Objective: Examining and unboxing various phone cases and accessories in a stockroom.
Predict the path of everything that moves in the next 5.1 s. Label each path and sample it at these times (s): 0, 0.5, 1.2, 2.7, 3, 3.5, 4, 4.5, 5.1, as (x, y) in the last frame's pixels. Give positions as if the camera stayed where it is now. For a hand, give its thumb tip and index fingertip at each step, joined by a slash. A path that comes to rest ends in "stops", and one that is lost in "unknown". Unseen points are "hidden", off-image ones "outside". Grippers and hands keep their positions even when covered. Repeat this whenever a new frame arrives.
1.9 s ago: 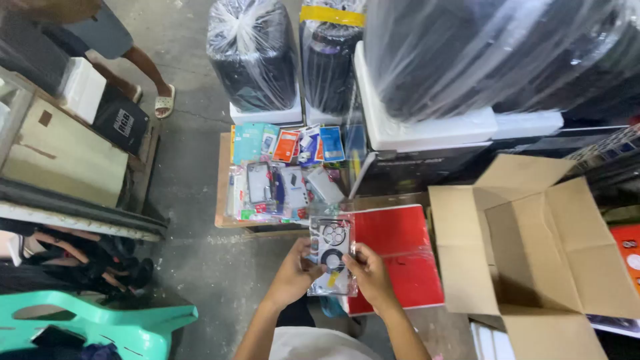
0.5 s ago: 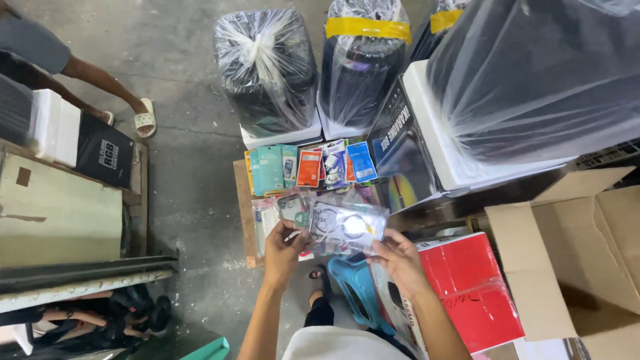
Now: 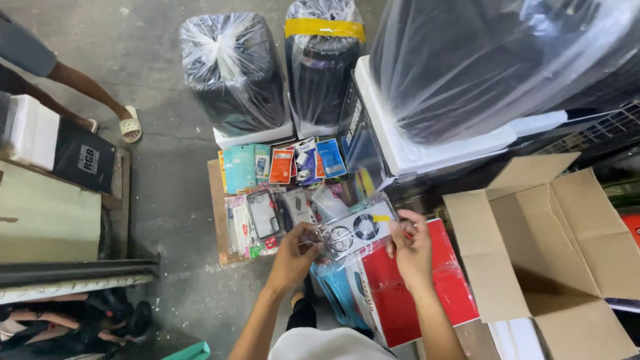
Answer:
silver phone case with black ring: (360, 230) (397, 260) (437, 288) (397, 290) (401, 292) (420, 276) (420, 276) (425, 282) (412, 300)
clear plastic sleeve: (355, 232) (396, 265) (436, 290) (397, 290) (401, 294) (420, 277) (420, 279) (422, 290) (419, 302)
red product box: (415, 283) (415, 283) (415, 283) (415, 283) (415, 283) (403, 279) (403, 281) (426, 294) (426, 294)
left hand: (322, 247)/(320, 234) (371, 258)/(371, 223) (417, 277)/(415, 256) (358, 246)/(359, 247) (360, 246)/(358, 245) (368, 269)/(344, 240) (367, 268)/(351, 237) (428, 272)/(415, 246) (411, 292)/(418, 259)
right hand: (393, 225)/(399, 215) (423, 235)/(419, 223) (442, 277)/(441, 256) (406, 279)/(407, 256) (408, 285)/(408, 273) (430, 270)/(435, 263) (428, 272)/(435, 263) (431, 281)/(430, 273) (453, 294)/(453, 271)

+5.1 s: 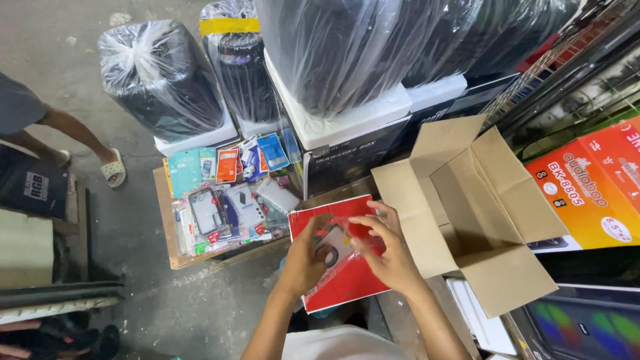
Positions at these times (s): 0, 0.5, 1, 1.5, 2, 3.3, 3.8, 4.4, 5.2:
silver phone case with black ring: (326, 257) (326, 265) (333, 271) (347, 260) (359, 257) (381, 243) (363, 227) (366, 197) (367, 200)
clear plastic sleeve: (328, 256) (326, 272) (330, 274) (348, 262) (359, 260) (319, 254) (326, 257) (371, 259) (371, 259)
left hand: (326, 250)/(328, 218) (327, 254)/(324, 222) (332, 265)/(338, 234) (345, 260)/(351, 238) (355, 286)/(348, 236) (302, 249)/(297, 251) (306, 250)/(294, 250) (355, 202)/(356, 194) (350, 222)/(349, 199)
right hand: (354, 242)/(353, 221) (353, 248)/(354, 230) (361, 253)/(356, 250) (364, 252)/(364, 250) (379, 240)/(375, 239) (404, 234)/(400, 233) (386, 232)/(388, 224) (381, 224)/(379, 212) (386, 216)/(385, 200)

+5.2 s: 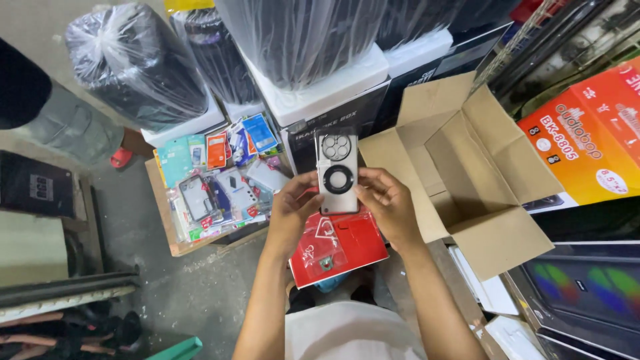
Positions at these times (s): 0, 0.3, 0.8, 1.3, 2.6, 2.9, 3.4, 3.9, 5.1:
silver phone case with black ring: (338, 175) (338, 178) (370, 180) (385, 186) (417, 191) (410, 193) (382, 193) (345, 221) (313, 230)
left hand: (323, 199)/(320, 175) (323, 202)/(319, 179) (341, 213)/(344, 193) (368, 202)/(370, 198) (398, 211)/(397, 199) (391, 211)/(393, 198) (370, 210)/(368, 198) (312, 245)/(316, 233) (300, 249)/(293, 213)
right hand: (356, 190)/(356, 173) (356, 197)/(364, 169) (371, 199)/(362, 188) (387, 209)/(381, 198) (429, 209)/(414, 202) (423, 210)/(411, 205) (390, 219)/(406, 199) (349, 229)/(356, 214) (325, 239)/(328, 217)

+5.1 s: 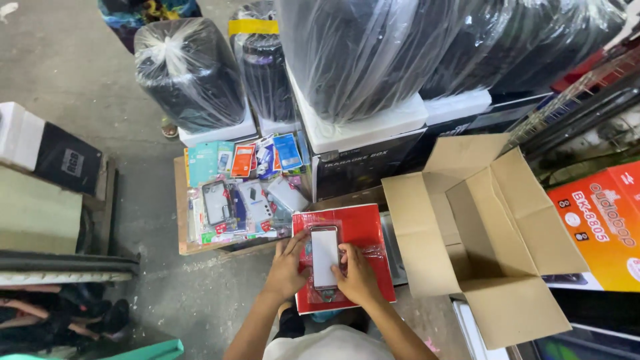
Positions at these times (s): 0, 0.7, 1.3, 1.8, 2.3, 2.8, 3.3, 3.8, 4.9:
black-rimmed clear phone case: (217, 202) (217, 202) (217, 202) (217, 202) (224, 199) (226, 200) (266, 233) (336, 254) (316, 231)
clear sleeve with red NEW label: (218, 207) (218, 207) (218, 207) (218, 207) (226, 202) (228, 204) (266, 234) (334, 248) (312, 230)
left hand: (308, 273)/(308, 236) (298, 265)/(292, 241) (264, 272)/(265, 269) (237, 249)/(238, 248) (221, 263)/(225, 263) (215, 254)/(217, 254) (270, 246)/(261, 226) (323, 251)/(312, 230) (282, 238)/(279, 220)
right hand: (333, 268)/(341, 247) (336, 261)/(343, 250) (325, 224)/(330, 235) (240, 234)/(252, 226) (239, 221)/(255, 213) (241, 215)/(252, 209) (282, 239)/(281, 229) (351, 256)/(348, 240) (359, 236)/(361, 229)

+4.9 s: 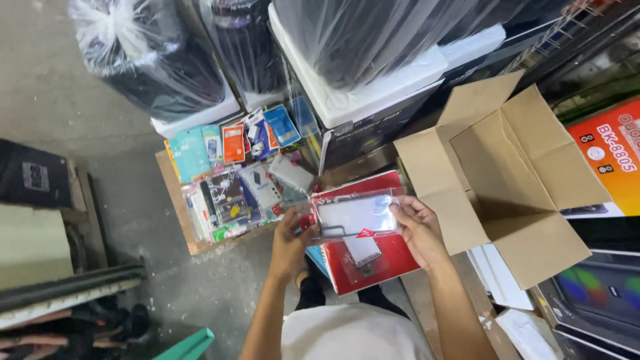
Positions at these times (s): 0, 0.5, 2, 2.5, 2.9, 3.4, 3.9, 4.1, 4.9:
black-rimmed clear phone case: (355, 215) (360, 211) (442, 274) (442, 278) (437, 284) (452, 268) (460, 238) (460, 239) (470, 231)
clear sleeve with red NEW label: (350, 215) (356, 211) (424, 268) (424, 269) (417, 277) (429, 261) (426, 254) (417, 258) (391, 223)
left hand: (314, 227)/(305, 208) (310, 208)/(311, 214) (411, 258)/(400, 231) (420, 293)/(406, 228) (417, 301)/(410, 233) (423, 294)/(414, 228) (402, 292)/(395, 230) (403, 294)/(393, 232) (399, 241)/(363, 217)
right hand: (395, 210)/(396, 202) (403, 207)/(407, 207) (444, 246)/(431, 229) (437, 252)/(429, 246) (427, 265)/(424, 257) (445, 240)/(439, 238) (471, 214)/(462, 211) (473, 213)/(463, 211) (487, 204)/(478, 205)

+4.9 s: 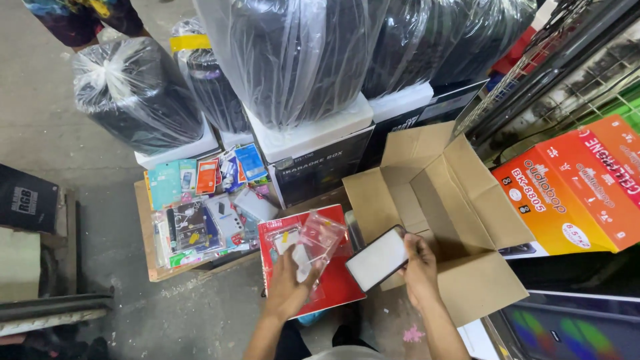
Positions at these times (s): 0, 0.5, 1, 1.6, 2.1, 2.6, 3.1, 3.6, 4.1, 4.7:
black-rimmed clear phone case: (378, 259) (359, 262) (350, 262) (332, 246) (325, 218) (327, 218) (368, 231) (369, 233) (371, 240) (360, 272)
clear sleeve with red NEW label: (314, 250) (323, 244) (322, 240) (330, 278) stops
left hand: (320, 267)/(292, 244) (322, 267)/(309, 262) (324, 268)/(307, 256) (325, 262)/(317, 252) (320, 237)/(314, 227) (323, 235)/(315, 229) (362, 278)/(362, 250) (356, 271)/(357, 253) (354, 275)/(353, 257) (355, 249)/(365, 224)
right hand: (409, 238)/(402, 239) (370, 248)/(374, 243) (358, 253)/(360, 246) (345, 235)/(349, 224) (339, 238)/(344, 202) (361, 252)/(362, 236) (362, 256)/(353, 242) (382, 250)/(381, 232) (387, 255)/(384, 242) (366, 270)/(362, 254)

